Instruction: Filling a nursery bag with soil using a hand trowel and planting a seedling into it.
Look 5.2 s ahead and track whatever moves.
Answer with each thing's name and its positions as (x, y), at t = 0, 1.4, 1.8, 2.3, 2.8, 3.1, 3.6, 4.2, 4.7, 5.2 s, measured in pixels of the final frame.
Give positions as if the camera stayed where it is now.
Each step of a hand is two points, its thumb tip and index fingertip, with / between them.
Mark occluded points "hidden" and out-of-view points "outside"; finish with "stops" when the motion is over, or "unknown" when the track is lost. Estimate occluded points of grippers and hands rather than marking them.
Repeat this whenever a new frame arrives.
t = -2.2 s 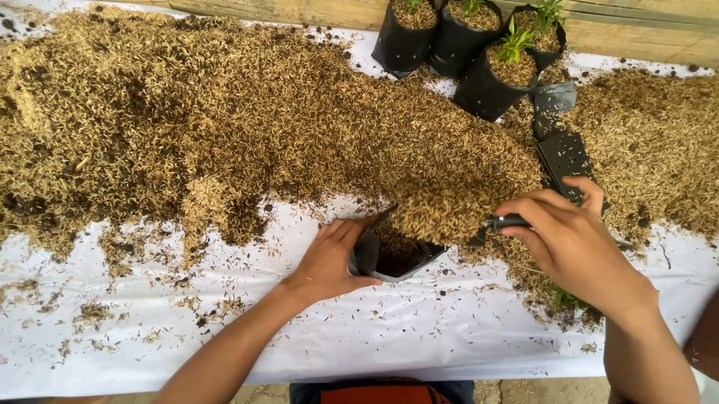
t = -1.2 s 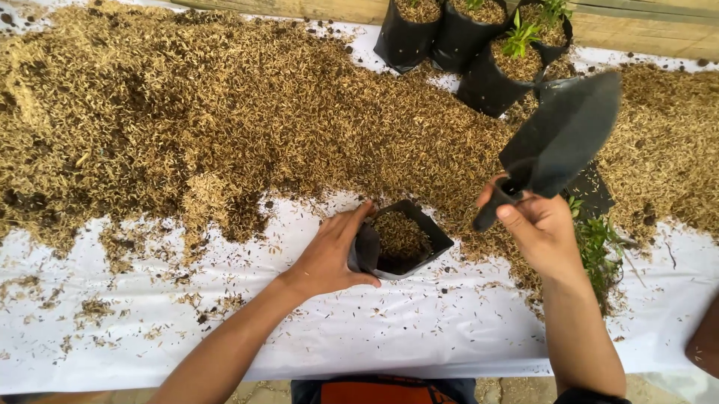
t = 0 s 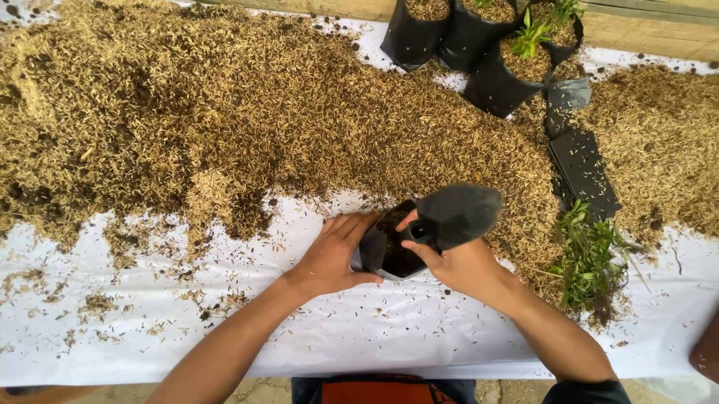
black hand trowel: (449, 220) (439, 231) (451, 224) (463, 224) (459, 229) (452, 225) (445, 218) (456, 230) (447, 205) (451, 229)
right hand: (403, 240)/(402, 223) (394, 247)/(391, 234) (382, 240)/(387, 222) (415, 235)/(414, 219) (416, 246)/(412, 230) (408, 253)/(406, 237) (392, 236)/(394, 216) (409, 247)/(409, 230) (402, 223)/(399, 212) (401, 250)/(395, 236)

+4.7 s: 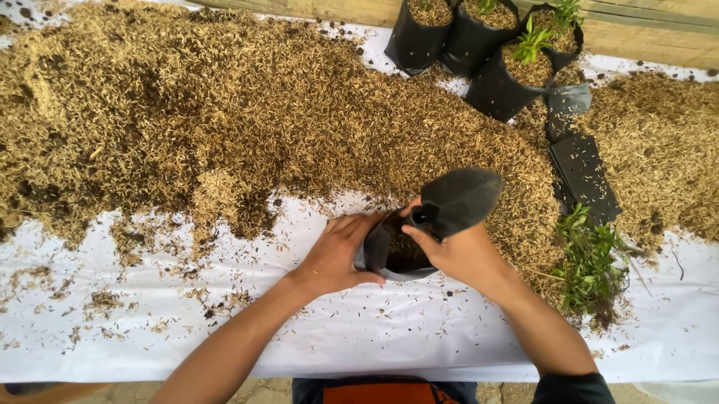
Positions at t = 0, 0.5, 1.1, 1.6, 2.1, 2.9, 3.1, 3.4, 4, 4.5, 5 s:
black hand trowel: (452, 205) (456, 228) (474, 235) (447, 212) (434, 230) (475, 239) (457, 228) (445, 220) (469, 223) (462, 214) (522, 178)
right hand: (407, 223)/(404, 211) (406, 248)/(401, 235) (428, 246)/(426, 233) (409, 222)/(405, 211) (385, 246)/(388, 228) (421, 250)/(422, 238) (408, 244)/(406, 233) (390, 241)/(389, 226) (423, 236)/(420, 222) (419, 231)/(416, 219) (493, 212)/(504, 205)

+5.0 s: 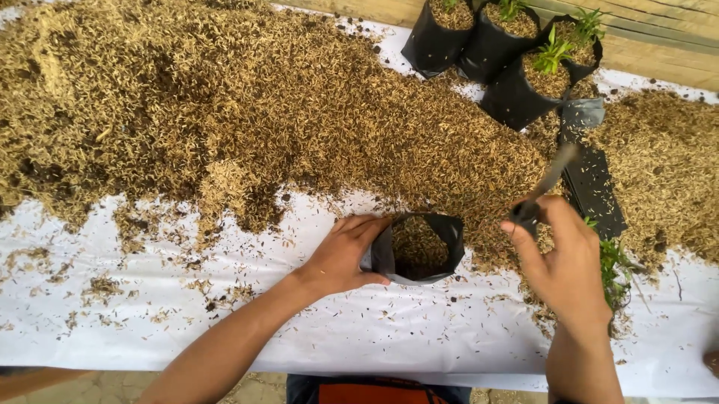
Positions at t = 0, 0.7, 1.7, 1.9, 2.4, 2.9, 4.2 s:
black hand trowel: (541, 189) (438, 201) (464, 180) (479, 217) (457, 231) (499, 202) (466, 186)
black plastic nursery bag: (415, 247) (425, 275) (416, 250) (416, 251) (417, 249) (416, 250) (409, 246)
left hand: (390, 289)/(390, 219) (393, 306)/(401, 245) (389, 283)/(391, 221) (389, 282)/(391, 222) (388, 283)/(389, 221) (389, 284)/(389, 222) (385, 282)/(382, 218)
right hand: (510, 221)/(520, 215) (459, 225)/(462, 220) (491, 201)/(494, 177) (518, 242)/(516, 207) (509, 232)/(497, 225) (530, 232)/(527, 213) (491, 206)/(489, 181)

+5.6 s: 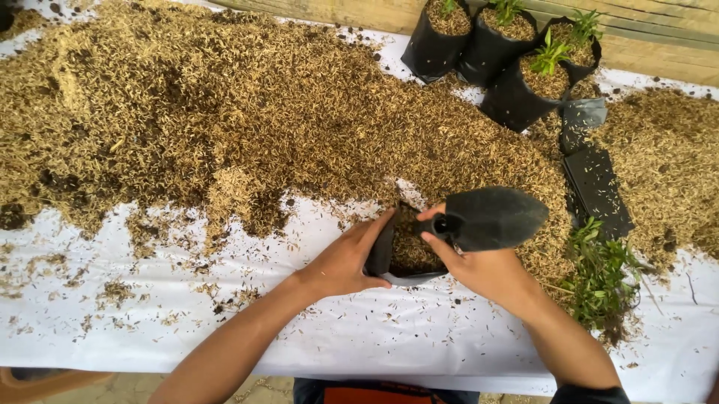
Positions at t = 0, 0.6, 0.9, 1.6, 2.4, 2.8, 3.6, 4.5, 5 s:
black hand trowel: (481, 220) (477, 217) (463, 212) (474, 248) (491, 220) (457, 212) (522, 239) (461, 226) (493, 226)
right hand: (426, 237)/(426, 219) (424, 233)/(423, 215) (417, 229)/(412, 215) (424, 258)/(417, 241) (433, 229)/(431, 214) (407, 228)/(403, 212) (451, 254)/(453, 234) (400, 248)/(400, 228) (428, 239)/(426, 221)

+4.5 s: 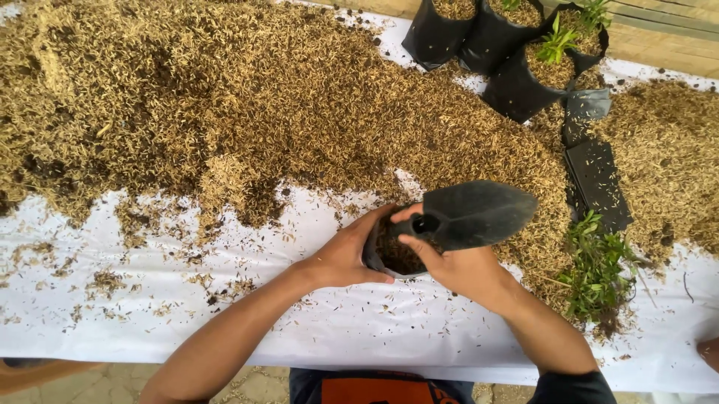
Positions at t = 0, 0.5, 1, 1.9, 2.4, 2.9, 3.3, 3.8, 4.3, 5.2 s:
black hand trowel: (463, 218) (495, 218) (467, 248) (514, 213) (483, 197) (464, 212) (474, 254) (470, 229) (489, 215) (495, 172)
black plastic nursery bag: (402, 242) (406, 237) (406, 240) (411, 241) (406, 241) (399, 240) (406, 243) (405, 243) (404, 241) (412, 256)
left hand: (397, 283)/(397, 205) (396, 281)/(395, 202) (394, 283)/(395, 205) (396, 284)/(398, 206) (398, 282)/(398, 204) (398, 282)/(395, 203) (395, 283)/(398, 207) (395, 286)/(397, 208) (396, 286)/(396, 206) (388, 296)/(400, 222)
right hand: (399, 239)/(399, 218) (428, 230)/(427, 212) (415, 274)/(405, 255) (448, 223)/(445, 207) (423, 218)/(420, 203) (401, 234)/(399, 218) (417, 272)/(410, 252) (418, 245)/(419, 229) (426, 231)/(421, 216) (512, 212)/(505, 188)

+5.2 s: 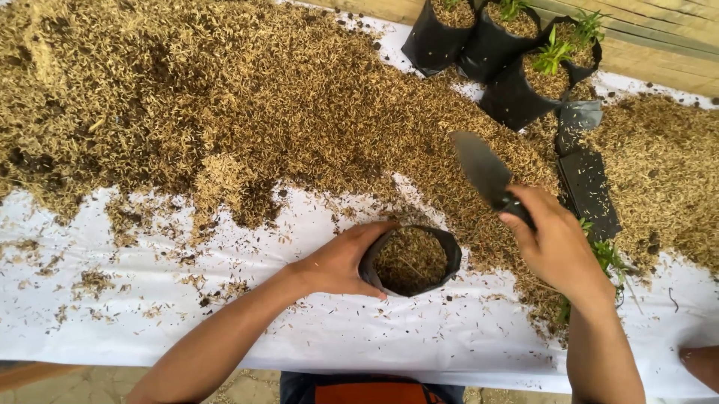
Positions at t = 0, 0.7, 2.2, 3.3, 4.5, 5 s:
black hand trowel: (492, 180) (345, 167) (472, 212) (483, 203) (367, 216) (337, 178)
black plastic nursery bag: (410, 260) (415, 287) (394, 235) (395, 237) (428, 340) (428, 331)
left hand: (384, 301)/(398, 226) (386, 323)/(409, 247) (387, 286)/(383, 193) (341, 219)/(366, 195) (398, 365)/(429, 300) (400, 354)/(430, 291)
right hand: (509, 219)/(502, 195) (368, 179)/(363, 163) (408, 249)/(402, 228) (418, 223)/(417, 207) (402, 223)/(383, 222) (372, 194)/(355, 180)

